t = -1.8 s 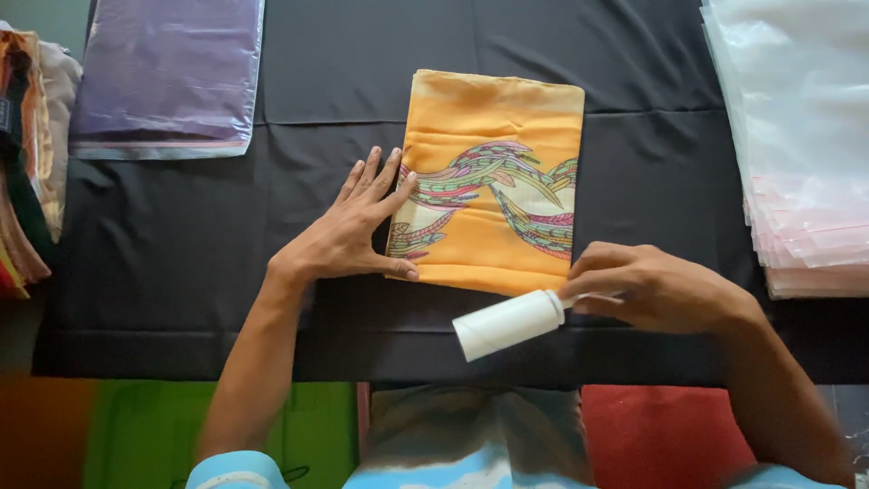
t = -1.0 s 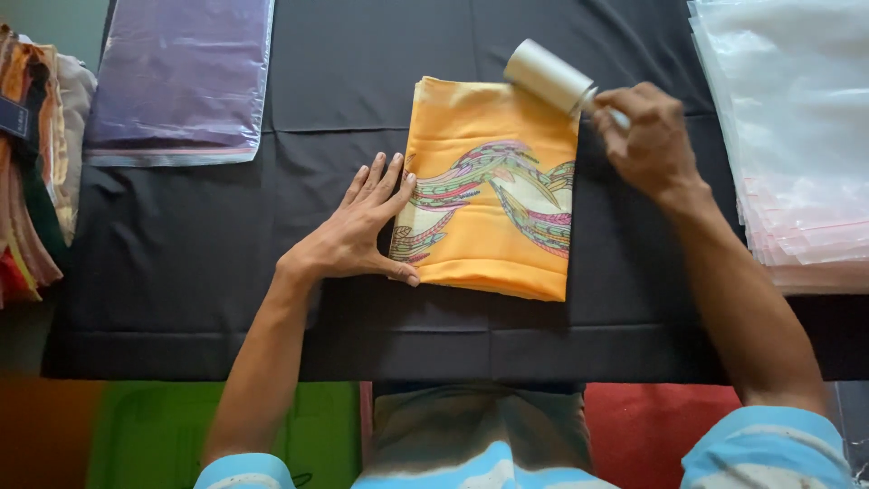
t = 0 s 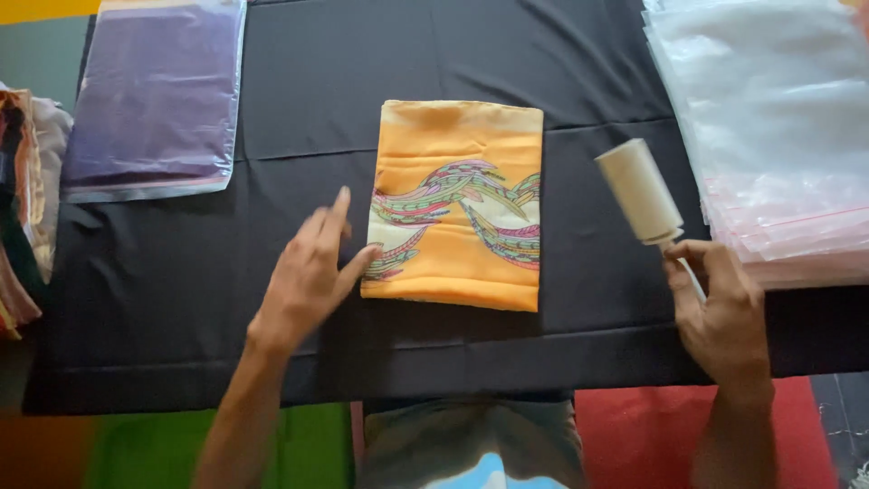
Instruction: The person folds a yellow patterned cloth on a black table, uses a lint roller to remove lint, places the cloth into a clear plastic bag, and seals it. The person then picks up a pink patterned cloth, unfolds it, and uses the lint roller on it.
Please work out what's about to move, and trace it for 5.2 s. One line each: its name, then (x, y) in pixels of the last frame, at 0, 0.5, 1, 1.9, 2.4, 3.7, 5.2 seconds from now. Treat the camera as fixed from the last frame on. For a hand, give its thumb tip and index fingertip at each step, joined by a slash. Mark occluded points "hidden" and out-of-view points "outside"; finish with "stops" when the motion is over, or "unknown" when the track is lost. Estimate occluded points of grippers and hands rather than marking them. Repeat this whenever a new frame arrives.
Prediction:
yellow patterned cloth: (456, 204) (456, 204) (465, 201) (463, 234) (463, 234) (463, 234) (471, 226)
clear plastic zip bag: hidden hidden hidden (782, 107) hidden (466, 53) (453, 40)
left hand: (380, 256)/(346, 192) (399, 268)/(364, 276) (398, 273)/(384, 249) (407, 276)/(398, 249) (421, 255)/(412, 232) (385, 105)/(397, 96) (386, 141)/(399, 120)
right hand: (670, 267)/(672, 253) (615, 274)/(626, 252) (565, 301)/(549, 288) (839, 202)/(824, 184) unknown

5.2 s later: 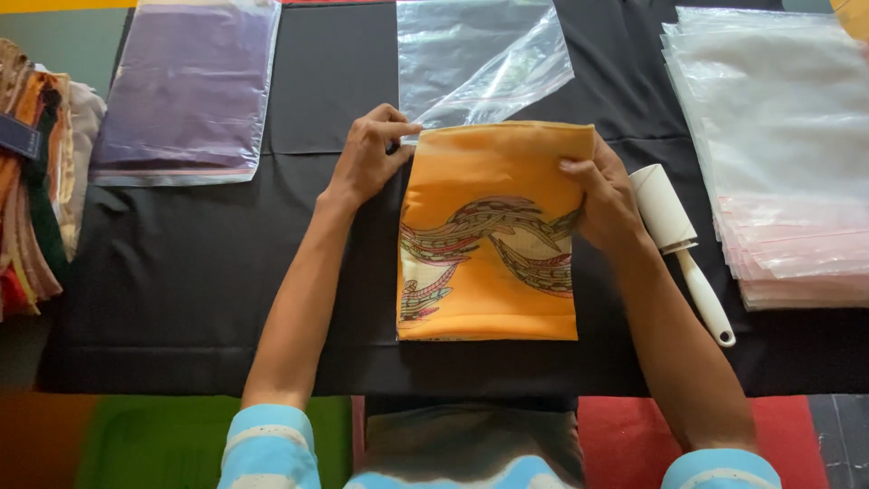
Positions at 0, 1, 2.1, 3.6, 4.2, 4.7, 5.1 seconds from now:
clear plastic zip bag: (478, 57) (464, 66) (467, 61) (453, 63) (457, 64) (457, 62) (464, 69)
left hand: (408, 149)/(423, 129) (411, 149)/(437, 119) (417, 154)/(431, 136) (424, 145)/(441, 133) (423, 146)/(446, 137) (408, 138)/(436, 113) (442, 117)/(451, 112)
right hand: (555, 157)/(550, 139) (517, 156)/(518, 152) (506, 163)/(508, 160) (529, 148)/(538, 116) (515, 158)/(512, 141) (514, 172)/(512, 159) (532, 142)/(536, 136)

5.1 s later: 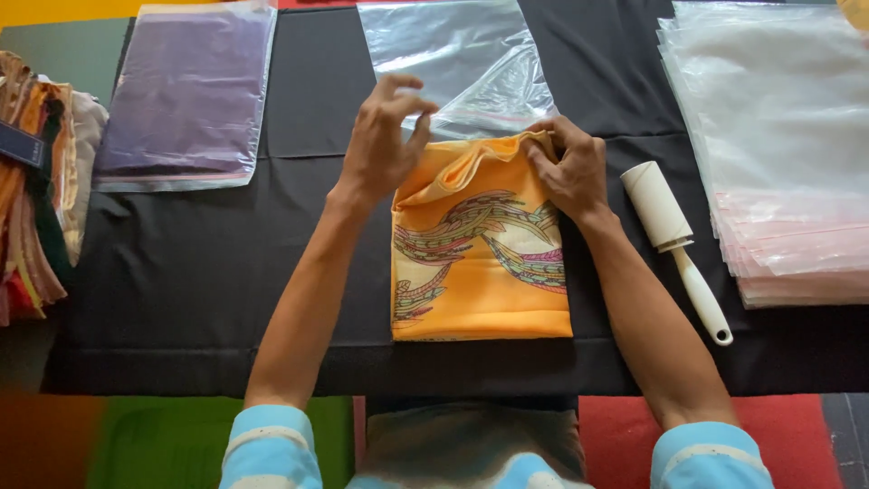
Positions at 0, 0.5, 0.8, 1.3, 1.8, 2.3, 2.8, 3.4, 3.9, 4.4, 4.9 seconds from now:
clear plastic zip bag: (455, 69) (464, 73) (472, 70) (488, 74) (487, 73) (482, 71) (481, 71) (464, 72) stops
left hand: (432, 118)/(440, 113) (518, 136)/(528, 125) (520, 142)/(524, 140) (473, 138)/(481, 137) (423, 137)/(427, 126) (422, 126)/(423, 110) (420, 125)/(426, 108) (405, 145)/(415, 126) (403, 162)/(413, 148) (409, 175)/(418, 162) (503, 203)/(504, 192)
right hand: (523, 141)/(528, 135) (527, 147)/(544, 132) (535, 139)/(570, 120) (547, 142)/(566, 119) (530, 150)/(557, 110) (440, 168)/(435, 135) (440, 185)/(439, 158) (441, 166)/(430, 142) (424, 177)/(426, 156) (425, 172)/(432, 163) (562, 130)/(564, 130)

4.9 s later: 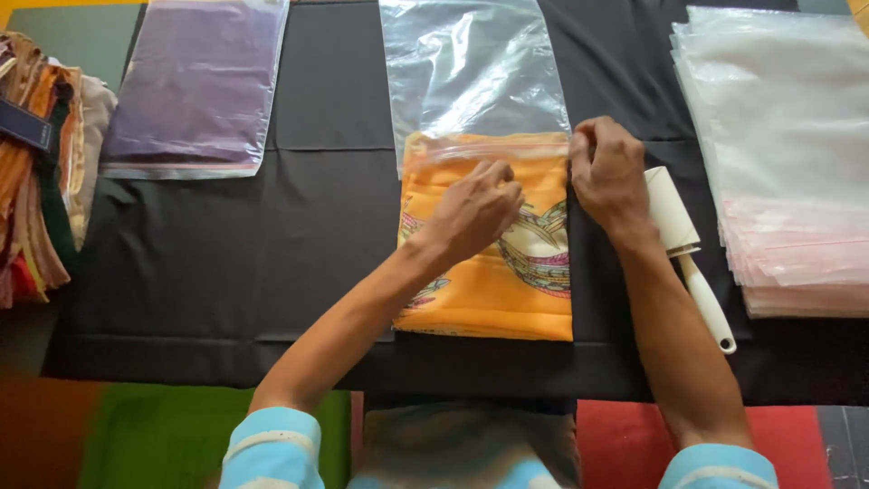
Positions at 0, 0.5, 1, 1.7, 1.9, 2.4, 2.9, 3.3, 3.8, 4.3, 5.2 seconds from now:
clear plastic zip bag: (474, 77) (485, 78) (509, 84) (491, 86) (483, 85) (463, 88) (469, 92) stops
left hand: (510, 205)/(511, 193) (559, 225)/(539, 162) (516, 208)/(500, 180) (413, 166)/(415, 166) (416, 180)/(414, 181) (476, 190)/(476, 183) (541, 161)/(544, 176) (549, 172)/(549, 176) (548, 175)/(540, 177) (545, 162)/(538, 171) (530, 174)/(530, 176)
right hand: (572, 133)/(574, 133) (577, 162)/(576, 148) (574, 194)/(572, 182) (417, 204)/(422, 160) (411, 197)/(414, 154) (448, 229)/(459, 207) (470, 231)/(474, 215) (479, 233)/(487, 229) (547, 203)/(565, 190) (499, 211)/(509, 188) (490, 198)/(502, 186)

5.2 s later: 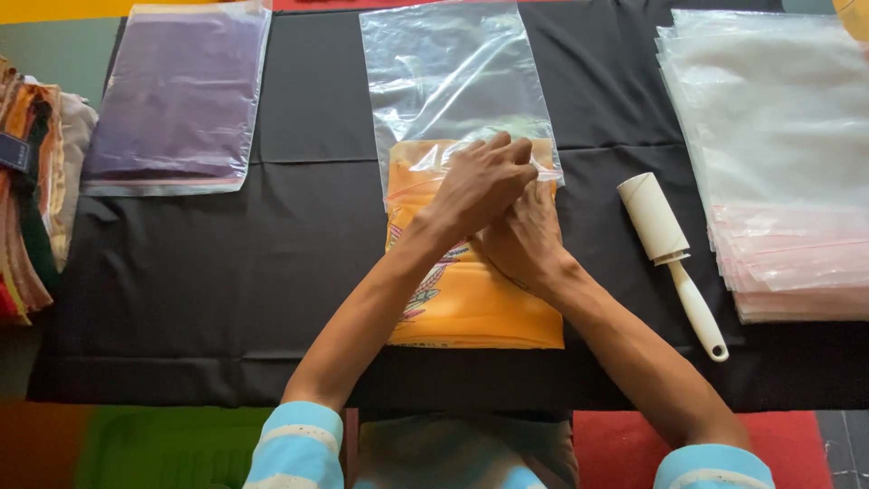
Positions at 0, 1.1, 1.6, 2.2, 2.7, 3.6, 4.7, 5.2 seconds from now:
yellow patterned cloth: (472, 242) (469, 214) (465, 201) (468, 173) (463, 211) (461, 142) (449, 100) (446, 107)
clear plastic zip bag: (459, 99) (460, 93) (452, 97) (456, 96) (448, 128) (437, 113) (444, 109) (446, 116)
left hand: (518, 183)/(517, 185) (439, 194)/(444, 182) (423, 184)/(434, 174) (408, 190)/(409, 152) (461, 229)/(464, 189) (455, 199)/(466, 182) (428, 217)/(433, 167) (409, 234)/(421, 184)
right hand: (477, 209)/(489, 196) (440, 215)/(449, 187) (425, 195)/(425, 180) (448, 186)/(477, 199) (446, 248)/(456, 230) (472, 207)/(482, 204) (417, 182)/(440, 168) (449, 240)/(465, 224)

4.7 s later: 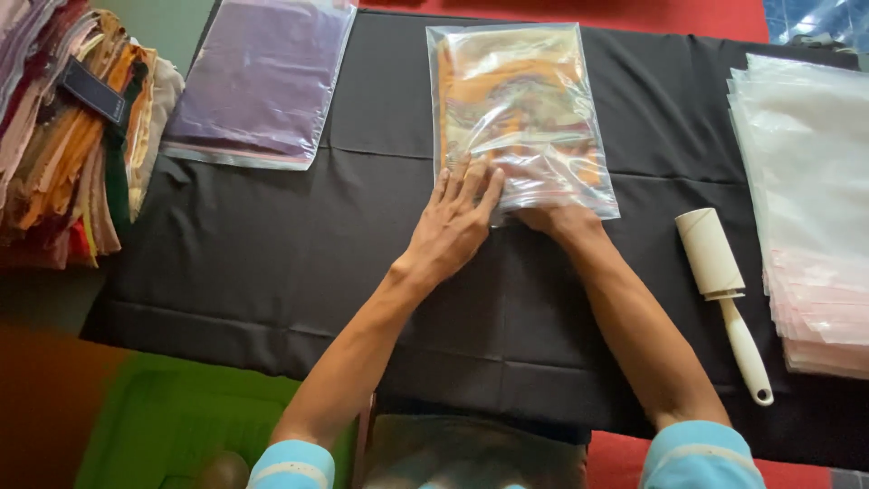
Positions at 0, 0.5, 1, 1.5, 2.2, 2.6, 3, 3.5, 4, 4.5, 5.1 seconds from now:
yellow patterned cloth: (516, 111) (519, 117) (511, 130) (516, 129) (514, 135) (513, 133) (513, 134) (515, 136) (518, 138) stops
clear plastic zip bag: (517, 120) (518, 127) (512, 137) (516, 138) (514, 144) (514, 142) (514, 142) (515, 144) (517, 145) stops
left hand: (483, 221)/(499, 173) (462, 234)/(482, 188) (517, 226)/(512, 160) (506, 249)/(507, 173) (526, 259)/(543, 213) (521, 234)/(527, 236) (522, 234)/(523, 237) (518, 235)/(520, 236) (519, 238)/(524, 228) (509, 241)/(528, 211) (498, 245)/(516, 215)
right hand: (474, 186)/(495, 176) (504, 245)/(520, 233) (525, 240)/(524, 190) (539, 258)/(539, 202) (603, 250)/(601, 242) (604, 244)/(605, 245) (602, 240)/(610, 248) (589, 247)/(596, 250) (582, 248)/(591, 247) (577, 247)/(588, 244) (561, 245)/(574, 242)

